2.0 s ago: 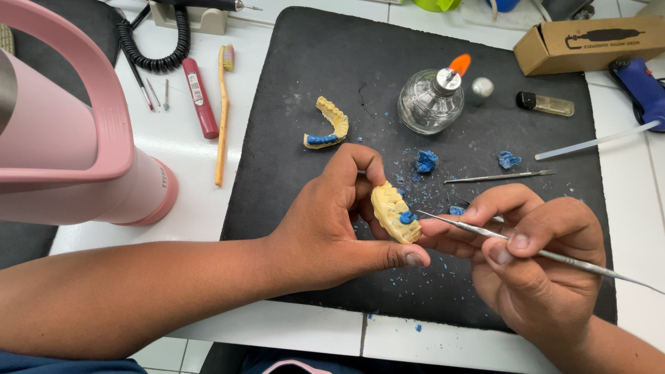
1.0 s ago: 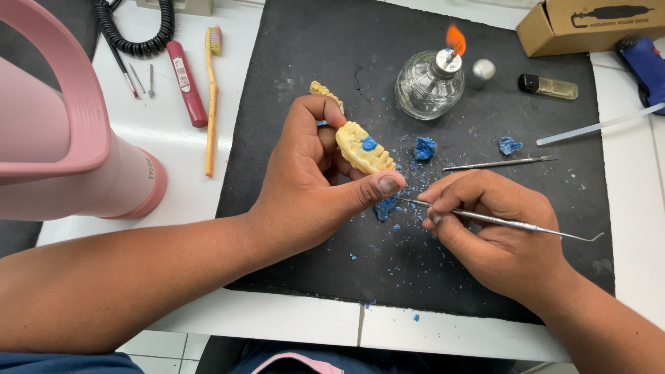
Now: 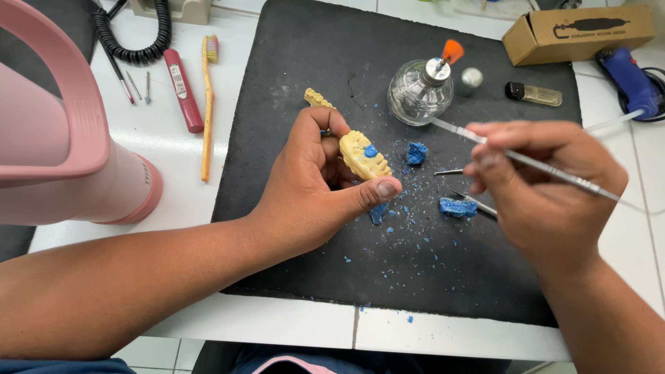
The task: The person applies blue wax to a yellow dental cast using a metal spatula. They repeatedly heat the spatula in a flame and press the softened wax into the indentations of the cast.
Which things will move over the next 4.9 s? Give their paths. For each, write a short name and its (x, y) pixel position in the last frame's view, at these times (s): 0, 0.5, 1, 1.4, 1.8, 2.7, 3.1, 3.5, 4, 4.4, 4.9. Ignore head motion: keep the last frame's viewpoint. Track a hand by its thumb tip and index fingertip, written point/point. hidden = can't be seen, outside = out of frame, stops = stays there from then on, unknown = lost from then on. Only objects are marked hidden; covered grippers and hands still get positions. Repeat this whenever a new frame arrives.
yellow dental cast with a blue wax spot: (365, 157) (368, 160) (372, 182) (375, 189) (375, 191) stops
metal wax spatula with curved tips: (540, 166) (538, 100) (506, 203) (515, 227) (517, 229) (525, 231) (520, 230) stops
left hand: (390, 184)/(350, 132) (393, 192)/(356, 134) (401, 228)/(355, 153) (402, 241)/(354, 162) (403, 244)/(356, 163) (403, 248)/(358, 166) stops
right hand: (483, 146)/(490, 140) (488, 72)/(494, 66) (488, 196)/(491, 189) (481, 219)/(491, 210) (480, 221)/(493, 211) (486, 220)/(496, 213) (481, 221)/(493, 212) stops

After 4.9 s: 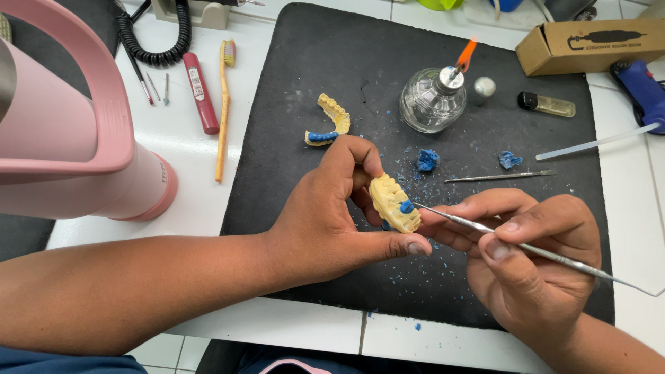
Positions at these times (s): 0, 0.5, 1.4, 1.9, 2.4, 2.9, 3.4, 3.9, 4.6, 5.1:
yellow dental cast with a blue wax spot: (394, 204) (394, 202) (396, 214) (404, 209) (408, 211) (373, 154) (380, 158) (381, 159) (390, 170) (393, 193)
metal wax spatula with curved tips: (537, 250) (554, 237) (581, 141) (543, 112) (545, 117) (551, 190) (509, 241) (513, 236) (548, 111) (536, 210)
left hand: (421, 259)/(377, 174) (420, 253)/(380, 172) (404, 239)/(403, 195) (412, 237)/(416, 185) (418, 256)/(409, 180) (394, 189)/(362, 130) (401, 193)/(371, 134) (401, 194)/(376, 126) (408, 210)/(386, 138) (416, 237)/(383, 162)
right hand: (493, 238)/(506, 229) (518, 223)/(534, 211) (560, 128)/(571, 115) (520, 99)/(531, 95) (525, 106)/(535, 99) (518, 183)/(521, 182) (461, 231)/(465, 230) (469, 230)/(471, 228) (533, 103)/(534, 91) (518, 207)/(530, 208)

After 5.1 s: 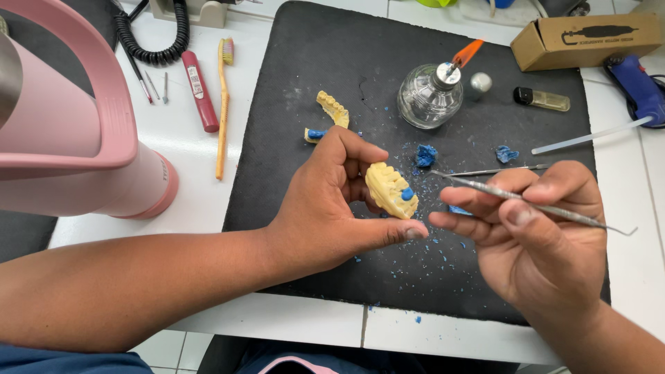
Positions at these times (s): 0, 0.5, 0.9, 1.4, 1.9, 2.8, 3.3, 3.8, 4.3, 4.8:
yellow dental cast with a blue wax spot: (391, 190) (390, 197) (389, 199) (386, 203) (386, 205) (385, 207) (385, 207) (385, 207) (379, 193) (371, 176)
metal wax spatula with curved tips: (532, 204) (532, 230) (528, 229) (527, 233) (524, 234) (524, 238) (525, 239) (525, 239) (550, 203) (506, 222)
left hand: (414, 233)/(381, 159) (415, 240)/(377, 170) (415, 242)/(377, 175) (415, 241)/(391, 179) (415, 242)/(395, 181) (416, 244)/(396, 185) (416, 243)/(397, 184) (416, 244)/(397, 183) (412, 226)/(385, 164) (401, 205)/(377, 143)
right hand: (514, 201)/(527, 202) (506, 231)/(521, 229) (501, 230)/(518, 230) (499, 232)/(514, 232) (492, 233)/(506, 230) (490, 235)/(504, 235) (489, 235)/(504, 235) (490, 237)/(502, 236) (523, 202)/(535, 199) (450, 221)/(466, 219)

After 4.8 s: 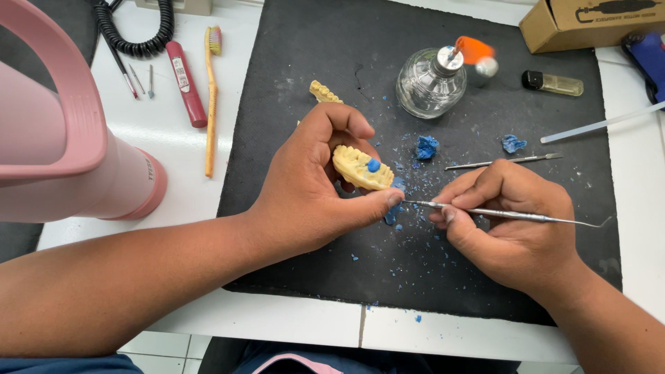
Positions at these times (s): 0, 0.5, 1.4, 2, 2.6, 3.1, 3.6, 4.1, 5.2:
yellow dental cast with a blue wax spot: (363, 168) (358, 170) (356, 165) (355, 165) (365, 174) (367, 180) (367, 186) (371, 201) (371, 206)
metal wax spatula with curved tips: (506, 214) (539, 210) (548, 128) (510, 195) (586, 98) (560, 86) (520, 192) (515, 221) (514, 227)
left hand: (395, 198)/(368, 133) (384, 200)/(369, 140) (375, 194)/(359, 135) (372, 195)/(360, 138) (378, 204)/(371, 148) (386, 212)/(378, 154) (389, 220)/(378, 154) (396, 235)/(389, 178) (397, 241)/(391, 183)
right hand: (447, 214)/(463, 211) (476, 196)/(487, 192) (514, 122)/(516, 125) (455, 198)/(458, 192) (568, 88)/(557, 80) (542, 68)/(529, 67) (498, 189)/(511, 187) (484, 224)/(501, 223) (477, 227)/(497, 229)

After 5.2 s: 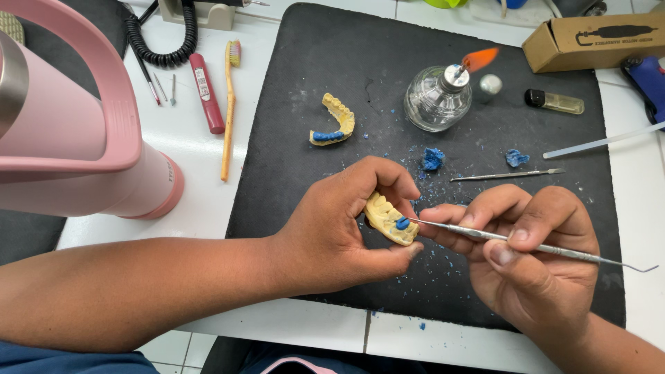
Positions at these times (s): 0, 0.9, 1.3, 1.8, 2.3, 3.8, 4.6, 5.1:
yellow dental cast with a blue wax spot: (391, 219) (390, 218) (389, 219) (386, 205) (389, 203) (371, 170) (384, 188) (390, 204)
metal wax spatula with curved tips: (531, 245) (532, 246) (534, 249) (599, 121) (562, 106) (525, 220) (567, 107) (548, 202)
left hand: (415, 254)/(411, 198) (414, 252)/(410, 194) (415, 254)/(411, 195) (408, 236)/(404, 179) (417, 240)/(400, 172) (403, 198)/(383, 145) (414, 221)/(396, 166) (419, 241)/(408, 171)
right hand: (494, 244)/(515, 246) (491, 244)/(512, 245) (493, 247)/(512, 251) (576, 107)/(582, 110) (544, 87)/(547, 90) (472, 229)/(481, 227) (545, 95)/(542, 91) (525, 198)/(543, 205)

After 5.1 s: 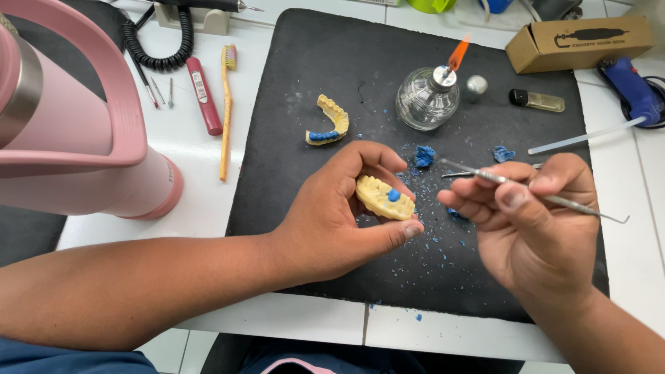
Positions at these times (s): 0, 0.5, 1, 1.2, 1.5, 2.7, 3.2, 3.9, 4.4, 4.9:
yellow dental cast with a blue wax spot: (386, 198) (388, 209) (389, 211) (390, 211) (390, 210) (391, 213) (365, 170) (374, 180) (373, 177) (382, 187)
metal wax spatula with curved tips: (534, 192) (518, 222) (520, 228) (520, 229) (525, 227) (525, 227) (534, 192) (515, 202) (570, 117) (552, 94)
left hand: (415, 232)/(401, 167) (416, 244)/(408, 184) (417, 246)/(409, 186) (417, 246)/(410, 186) (418, 246)/(411, 186) (420, 248)/(411, 189) (397, 195)/(377, 141) (402, 207)/(386, 151) (403, 201)/(386, 155) (407, 213)/(397, 167)
right hand: (512, 189)/(529, 195) (484, 226)/(515, 226) (481, 229)/(510, 231) (481, 228)/(509, 231) (483, 227)/(513, 229) (486, 226)/(515, 229) (486, 193)/(509, 188) (456, 210)/(476, 208) (529, 103)/(535, 99) (520, 73)/(515, 65)

